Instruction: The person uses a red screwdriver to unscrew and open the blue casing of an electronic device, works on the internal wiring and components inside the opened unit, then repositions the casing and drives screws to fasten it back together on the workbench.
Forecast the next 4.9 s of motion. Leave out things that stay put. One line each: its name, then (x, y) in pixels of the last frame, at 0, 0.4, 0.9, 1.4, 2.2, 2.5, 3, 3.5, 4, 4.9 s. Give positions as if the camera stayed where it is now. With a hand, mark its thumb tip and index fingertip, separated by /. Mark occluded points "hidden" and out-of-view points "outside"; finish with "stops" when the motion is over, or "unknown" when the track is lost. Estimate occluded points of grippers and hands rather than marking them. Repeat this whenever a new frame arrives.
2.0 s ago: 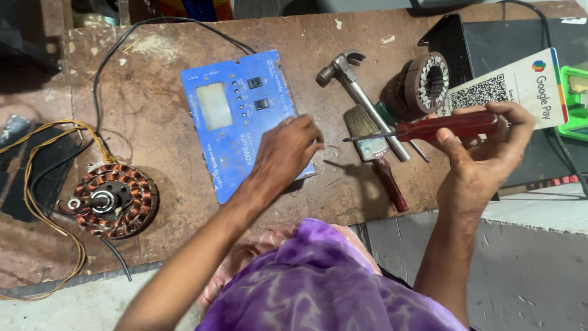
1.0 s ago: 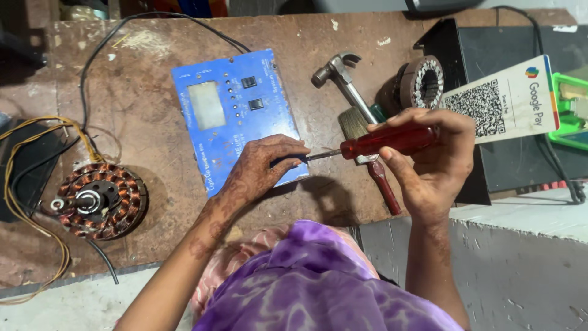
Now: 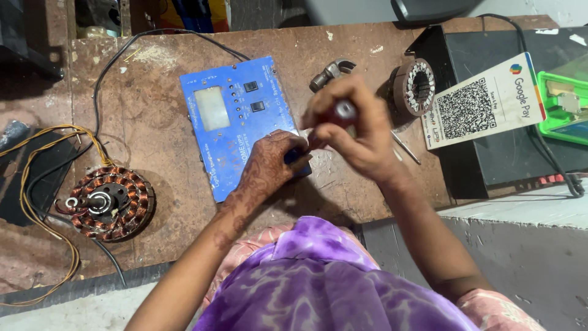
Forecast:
red-handled screwdriver: (329, 124) (327, 116) (149, 128) (213, 116) (220, 125) (187, 109) (189, 109) (183, 112) (197, 112) (252, 98)
left hand: (309, 160)/(305, 148) (297, 153)/(304, 142) (222, 155)/(217, 145) (239, 176)/(240, 168) (208, 198)/(217, 190) (206, 184)/(213, 173) (223, 173)/(227, 162) (218, 173)/(222, 162) (232, 172)/(237, 162) (257, 165)/(257, 154)
right hand: (315, 131)/(327, 110) (313, 141)/(296, 106) (301, 164)/(304, 157) (307, 166)/(306, 160) (320, 160)/(307, 160) (319, 146)/(296, 148) (313, 157)/(318, 155) (325, 157)/(314, 147) (324, 121)/(312, 107) (326, 159)/(320, 151)

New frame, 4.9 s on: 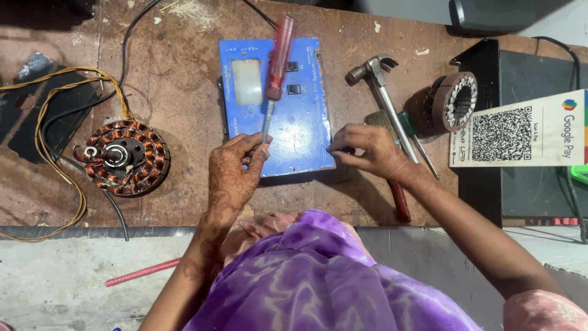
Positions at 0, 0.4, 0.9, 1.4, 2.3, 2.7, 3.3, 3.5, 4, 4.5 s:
red-handled screwdriver: (275, 81) (302, 85) (306, 86) (297, 75) (286, 81) (287, 79) (286, 76) (287, 75) (291, 73) (293, 71)
left hand: (267, 151)/(269, 140) (271, 136)/(269, 130) (269, 129)/(269, 121) (255, 115)/(263, 112) (249, 122)/(257, 129) (250, 119)/(258, 128) (246, 117)/(256, 126) (246, 119)/(256, 126) (250, 112)/(257, 117) (253, 113)/(259, 113)
right hand: (337, 158)/(333, 149) (326, 155)/(334, 150) (327, 145)/(332, 143) (332, 151)/(331, 145) (321, 161)/(330, 154) (326, 158)/(328, 150) (325, 157)/(323, 151) (322, 162)/(326, 145) (325, 151)/(327, 149) (325, 148)/(331, 148)

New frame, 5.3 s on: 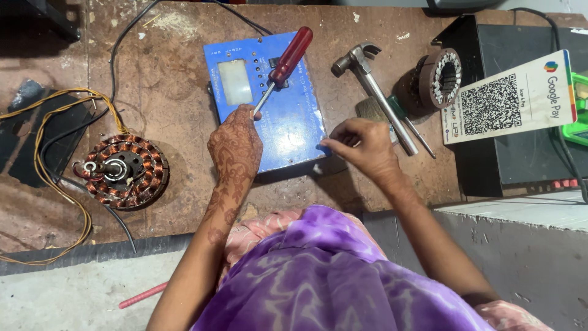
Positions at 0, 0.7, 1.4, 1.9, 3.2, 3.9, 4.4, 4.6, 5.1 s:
red-handled screwdriver: (281, 70) (281, 77) (263, 98) (265, 104) (273, 90) (351, 79) (343, 145) (366, 93) (354, 104)
blue electronic device: (266, 102) (266, 102) (266, 102) (266, 102) (266, 102) (266, 102) (275, 111) (275, 109) (270, 110)
metal claw hammer: (376, 92) (376, 92) (376, 92) (370, 102) (386, 94) (377, 80) (360, 54) stops
left hand: (248, 117)/(254, 114) (244, 126)/(252, 120) (228, 146)/(232, 140) (230, 149)/(234, 143) (237, 135)/(243, 132) (284, 118)/(288, 112) (259, 56)/(252, 48) (235, 117)/(217, 103) (245, 150)/(209, 130)
right hand: (324, 143)/(334, 138) (341, 118)/(341, 114) (300, 148)/(302, 141) (344, 101)/(341, 101) (376, 73)/(375, 73) (368, 50)/(386, 28) (327, 166)/(342, 135) (349, 105)/(364, 83) (344, 89)/(350, 85)

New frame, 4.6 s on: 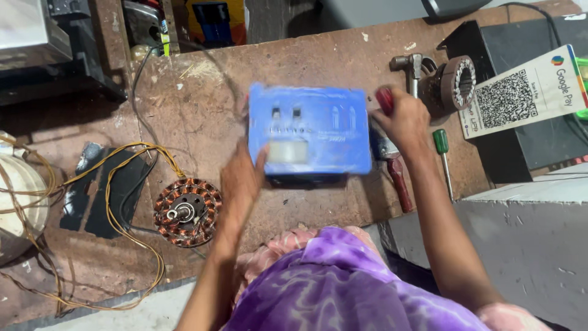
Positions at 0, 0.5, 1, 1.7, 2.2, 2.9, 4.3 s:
red-handled screwdriver: (384, 101) (386, 117) (367, 102) (343, 92) (352, 92) (350, 95) (333, 92)
left hand: (269, 143)/(249, 132) (281, 171)/(243, 157) (300, 138)/(304, 123) (304, 132)/(305, 123) (304, 137)/(309, 128) (298, 138)/(307, 125) (310, 131)/(309, 120)
right hand: (369, 114)/(382, 92) (376, 105)/(380, 101) (360, 87)/(368, 81) (331, 96)/(336, 84) (346, 89)/(351, 80) (339, 103)/(349, 85) (371, 21)/(339, 50)

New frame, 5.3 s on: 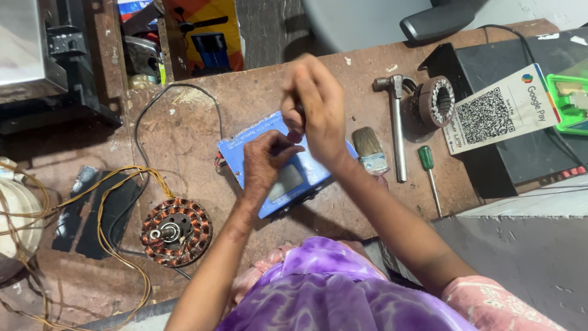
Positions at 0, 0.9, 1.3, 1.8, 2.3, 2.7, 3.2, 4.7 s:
red-handled screwdriver: (298, 124) (323, 136) (313, 114) (303, 120) (307, 124) (305, 117) (306, 120) (301, 126)
left hand: (300, 149)/(292, 140) (306, 158)/(306, 146) (301, 155)/(300, 144) (300, 156)/(292, 150) (301, 154)/(296, 146) (304, 150)/(297, 142) (306, 145)/(297, 128) (296, 149)/(300, 139)
right hand: (302, 66)/(289, 81) (341, 100)/(343, 99) (314, 88)/(323, 73) (289, 112)/(307, 84) (299, 118)/(300, 94) (287, 120)/(301, 77) (284, 126)/(302, 88) (297, 137)/(288, 118)

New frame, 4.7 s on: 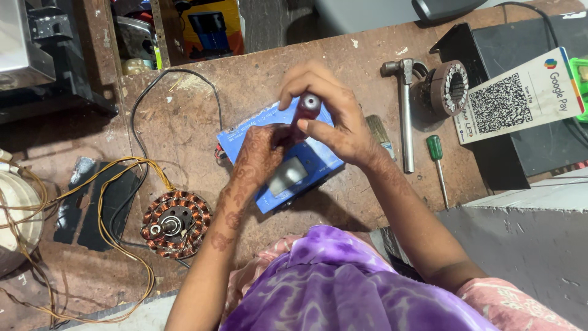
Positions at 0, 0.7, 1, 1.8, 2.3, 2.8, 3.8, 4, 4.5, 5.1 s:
red-handled screwdriver: (304, 118) (307, 116) (302, 105) (285, 124) (219, 99) (256, 108) (262, 111) (263, 109) (264, 108) (268, 105)
left hand: (297, 138)/(302, 128) (298, 138)/(299, 128) (291, 140)/(297, 127) (298, 137)/(293, 125) (254, 118)/(259, 126) (274, 128)/(272, 141) (277, 130)/(274, 138) (278, 130)/(274, 138) (279, 131)/(275, 136) (283, 129)/(279, 133)
right hand: (299, 129)/(290, 109) (301, 106)/(299, 94) (290, 112)/(309, 69) (294, 132)/(272, 107) (293, 146)/(296, 138) (294, 150)/(292, 143) (292, 147)/(298, 144) (295, 142)/(296, 141) (304, 146)/(303, 136) (300, 143)/(303, 135)

